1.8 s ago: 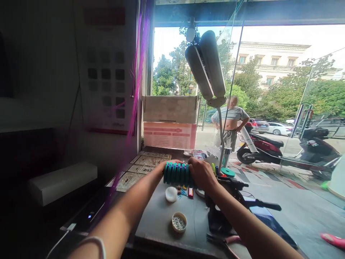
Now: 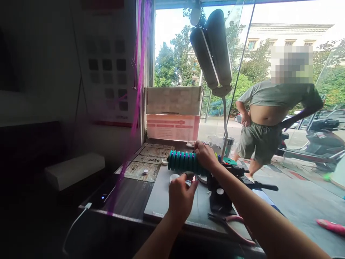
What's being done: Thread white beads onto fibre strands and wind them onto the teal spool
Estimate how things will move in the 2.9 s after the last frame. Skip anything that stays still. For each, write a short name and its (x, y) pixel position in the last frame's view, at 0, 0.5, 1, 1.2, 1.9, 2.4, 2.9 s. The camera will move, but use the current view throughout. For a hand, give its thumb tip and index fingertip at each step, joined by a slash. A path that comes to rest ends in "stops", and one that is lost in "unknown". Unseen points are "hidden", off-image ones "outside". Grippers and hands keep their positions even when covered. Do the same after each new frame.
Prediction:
thin fibre strand: (195, 167) (194, 171) (200, 178) (206, 206) (201, 204) (204, 182) (201, 177)
left hand: (196, 182)/(196, 181) (209, 190)/(204, 197) (206, 197)/(203, 202) (205, 197)/(202, 202) (198, 215)/(197, 217) (205, 165)/(207, 157) (205, 155)/(204, 153)
right hand: (198, 150)/(193, 150) (196, 151)/(191, 151) (200, 148)/(196, 148) (210, 174)/(207, 174) (202, 189)/(198, 195) (204, 189)/(202, 197) (203, 177)/(201, 186)

